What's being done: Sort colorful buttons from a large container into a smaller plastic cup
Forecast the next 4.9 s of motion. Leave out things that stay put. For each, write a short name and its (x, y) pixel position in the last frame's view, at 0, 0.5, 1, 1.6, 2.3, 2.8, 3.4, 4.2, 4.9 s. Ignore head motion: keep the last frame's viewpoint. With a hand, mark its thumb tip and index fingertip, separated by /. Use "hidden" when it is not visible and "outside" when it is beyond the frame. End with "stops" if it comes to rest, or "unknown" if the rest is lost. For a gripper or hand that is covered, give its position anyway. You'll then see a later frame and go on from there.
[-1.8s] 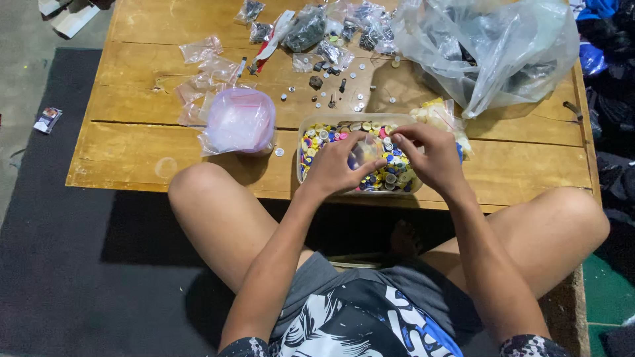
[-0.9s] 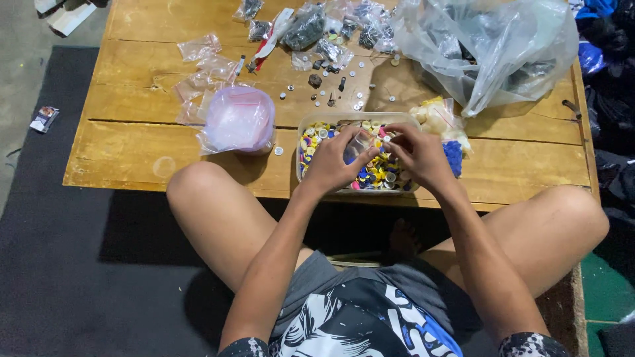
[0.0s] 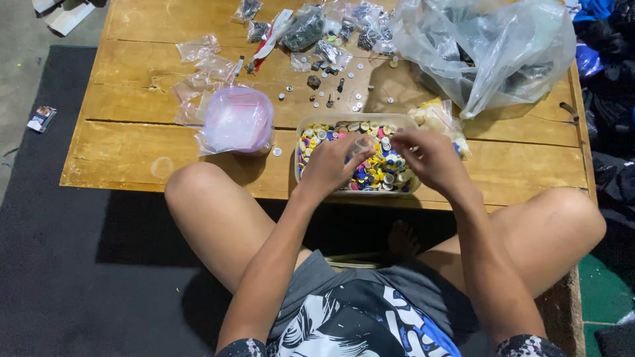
left hand: (370, 156)/(366, 144) (374, 158)/(365, 143) (372, 158)/(364, 142) (375, 165)/(365, 143) (372, 164)/(367, 150) (372, 164)/(365, 140) (369, 164)/(363, 143) (374, 157)/(366, 136) (375, 150)/(367, 132)
right hand: (397, 146)/(390, 136) (387, 161)/(387, 155) (381, 166)/(376, 160) (390, 145)/(383, 137) (386, 143)/(381, 138) (366, 174)/(373, 169) (387, 146)/(382, 136) (371, 174)/(370, 166) (376, 168)/(370, 162)

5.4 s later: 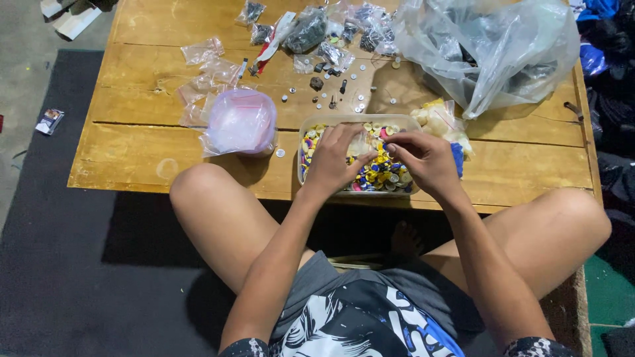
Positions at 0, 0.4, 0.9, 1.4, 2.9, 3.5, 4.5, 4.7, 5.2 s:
small clear plastic zip bag: (359, 147) (364, 150) (346, 136) (348, 140) (356, 149) (348, 151) (363, 151) (364, 149) (340, 133)
left hand: (374, 154)/(366, 130) (375, 157)/(372, 136) (368, 136)/(360, 123) (371, 138)/(363, 127) (373, 149)/(369, 138) (367, 151)/(361, 140) (372, 159)/(367, 138) (375, 159)/(369, 135) (359, 124)/(346, 118)
right hand: (388, 147)/(385, 139) (390, 142)/(385, 135) (377, 175)/(374, 165) (381, 168)/(374, 162) (393, 155)/(385, 147) (381, 158)/(378, 147) (380, 146)/(379, 135) (381, 143)/(380, 135) (383, 159)/(378, 151)

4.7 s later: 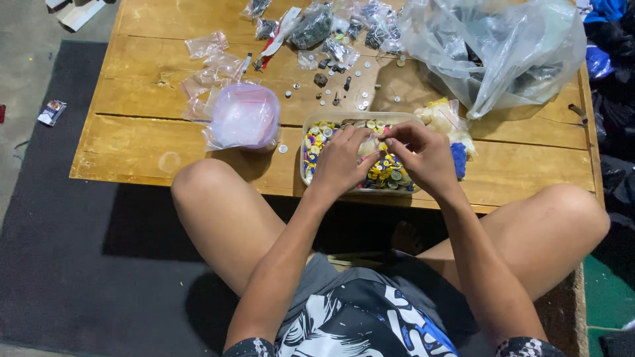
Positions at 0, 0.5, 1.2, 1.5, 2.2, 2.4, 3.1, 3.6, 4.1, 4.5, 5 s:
small clear plastic zip bag: (368, 148) (345, 131) (350, 133) (363, 140) (349, 135) (347, 134) (347, 135) (349, 137) (364, 146) (363, 144) (355, 138)
left hand: (378, 157)/(373, 134) (364, 122)/(351, 116) (368, 126)/(356, 117) (381, 143)/(370, 128) (370, 133)/(365, 126) (371, 133)/(363, 124) (368, 129)/(360, 121) (372, 133)/(363, 124) (379, 155)/(370, 136) (376, 152)/(371, 138) (377, 141)/(365, 130)
right hand: (385, 142)/(385, 134) (386, 158)/(381, 150) (382, 161)/(378, 153) (392, 151)/(388, 142) (374, 154)/(370, 144) (365, 168)/(355, 158) (368, 169)/(360, 160) (377, 160)/(373, 150) (390, 141)/(388, 125) (392, 135)/(388, 127) (372, 170)/(373, 164)

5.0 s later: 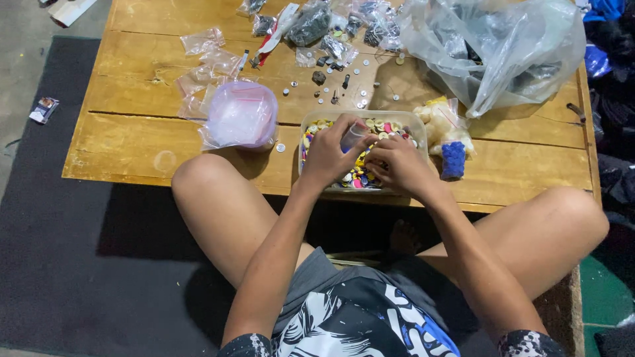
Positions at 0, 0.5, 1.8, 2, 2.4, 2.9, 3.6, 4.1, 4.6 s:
small clear plastic zip bag: (353, 137) (365, 146) (356, 139) (357, 139) (357, 140) (359, 141) (365, 149) (360, 144) (344, 134)
left hand: (376, 139)/(364, 128) (377, 161)/(368, 137) (381, 146)/(366, 132) (381, 146)/(366, 131) (382, 147)/(368, 132) (382, 149)/(369, 132) (377, 161)/(367, 138) (371, 153)/(367, 140) (367, 135)/(349, 118)
right hand: (370, 169)/(371, 163) (388, 140)/(387, 126) (370, 169)/(374, 164) (375, 163)/(374, 153) (382, 154)/(374, 140) (382, 152)/(380, 141) (389, 141)/(386, 134) (388, 132)/(382, 125) (365, 162)/(363, 157)

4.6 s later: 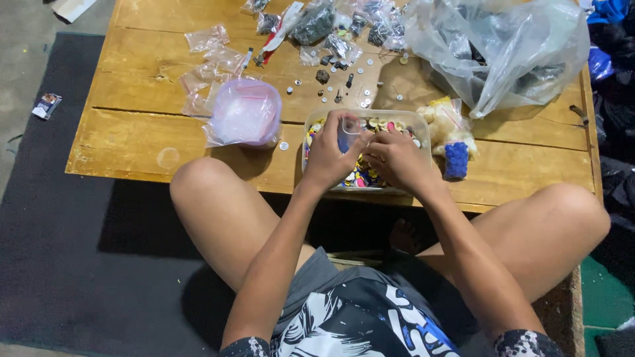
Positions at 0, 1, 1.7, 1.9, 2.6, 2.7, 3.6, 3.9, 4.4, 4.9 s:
small clear plastic zip bag: (349, 133) (358, 145) (357, 134) (357, 134) (372, 149) (376, 153) (379, 161) (380, 158) (376, 159) (374, 154)
left hand: (373, 134)/(354, 117) (366, 154)/(363, 138) (382, 129)/(370, 124) (382, 131)/(369, 124) (380, 156)/(380, 143) (381, 167)/(381, 144) (372, 177)/(377, 162) (377, 173)/(382, 163) (379, 174)/(379, 161) (382, 176)/(384, 134)
right hand: (369, 161)/(367, 156) (387, 135)/(382, 129) (373, 160)/(374, 154) (374, 161)/(376, 152) (400, 142)/(395, 131) (393, 151)/(388, 139) (397, 160)/(393, 152) (398, 156)/(393, 152) (395, 157)/(388, 152) (387, 153)/(381, 148)

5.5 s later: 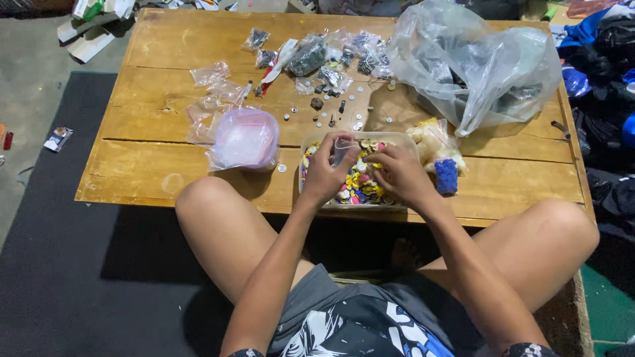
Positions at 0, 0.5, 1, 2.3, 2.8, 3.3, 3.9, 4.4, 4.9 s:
left hand: (361, 149)/(353, 137) (349, 140)/(344, 132) (364, 155)/(359, 141) (359, 147)/(349, 134) (359, 147)/(349, 135) (351, 142)/(349, 134) (356, 145)/(353, 136) (360, 168)/(354, 148) (357, 149)/(353, 139)
right hand: (372, 169)/(366, 159) (359, 177)/(359, 168) (374, 165)/(366, 157) (361, 163)/(360, 158) (376, 132)/(375, 135) (359, 172)/(358, 163) (364, 175)/(359, 172) (372, 155)/(370, 144) (369, 163)/(366, 155)

